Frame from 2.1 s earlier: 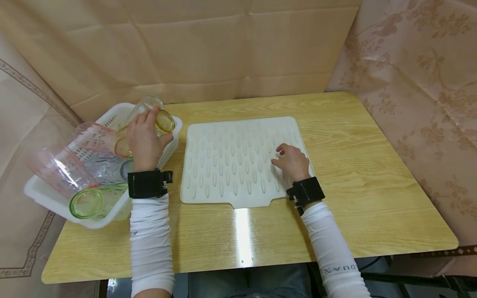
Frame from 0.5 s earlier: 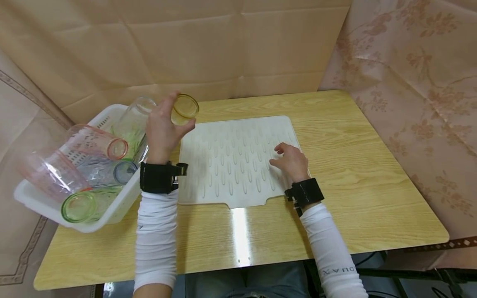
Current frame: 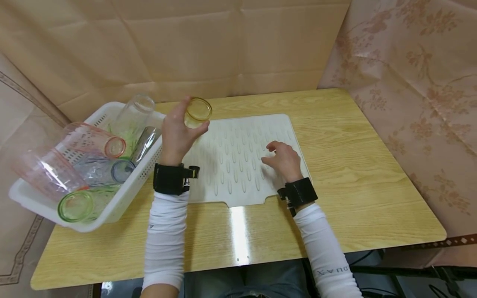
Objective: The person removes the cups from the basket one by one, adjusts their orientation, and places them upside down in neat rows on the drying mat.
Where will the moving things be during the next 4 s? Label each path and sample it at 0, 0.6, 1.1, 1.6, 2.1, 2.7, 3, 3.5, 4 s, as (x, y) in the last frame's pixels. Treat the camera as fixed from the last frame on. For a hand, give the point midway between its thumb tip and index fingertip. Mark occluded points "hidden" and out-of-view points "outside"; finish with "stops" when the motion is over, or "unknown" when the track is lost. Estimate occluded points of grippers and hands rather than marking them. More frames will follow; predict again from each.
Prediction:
yellow translucent cup: (193, 118) (207, 121) (217, 126) (227, 129) (237, 134) (240, 136) (240, 136) (245, 137) (254, 134)
left hand: (201, 110) (212, 114) (222, 118) (231, 121) (240, 126) (243, 127) (243, 128) (235, 131) (217, 140)
right hand: (265, 154) (251, 148) (244, 141) (237, 136) (238, 136) (241, 137) (241, 137) (244, 135) (253, 130)

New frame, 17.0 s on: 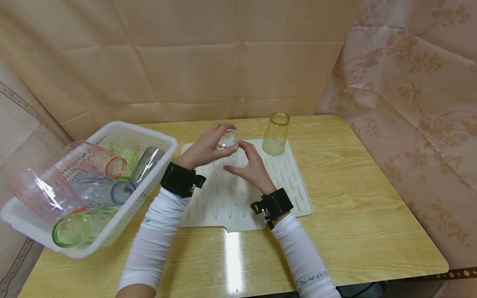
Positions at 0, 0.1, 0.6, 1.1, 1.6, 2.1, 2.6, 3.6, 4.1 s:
clear colorless cup: (225, 147) (226, 147) (233, 156) (233, 160) (232, 163) (235, 161) (238, 159) (240, 147) (237, 142)
left hand: (237, 140) (238, 141) (243, 149) (242, 152) (229, 153) (216, 165) (210, 173) (194, 178) (193, 181)
right hand: (231, 153) (230, 154) (229, 157) (228, 162) (230, 162) (234, 160) (237, 158) (239, 146) (236, 140)

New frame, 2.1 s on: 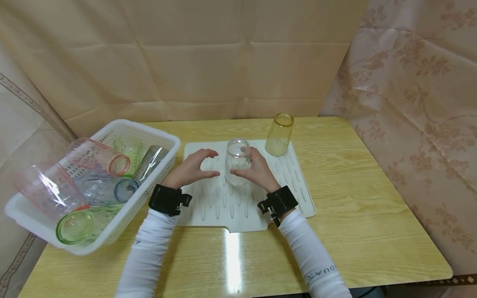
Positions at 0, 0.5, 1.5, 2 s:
clear colorless cup: (238, 161) (241, 159) (244, 148) (240, 142)
left hand: (219, 165) (213, 172) (197, 177) (196, 180)
right hand: (237, 160) (240, 158) (243, 146) (240, 140)

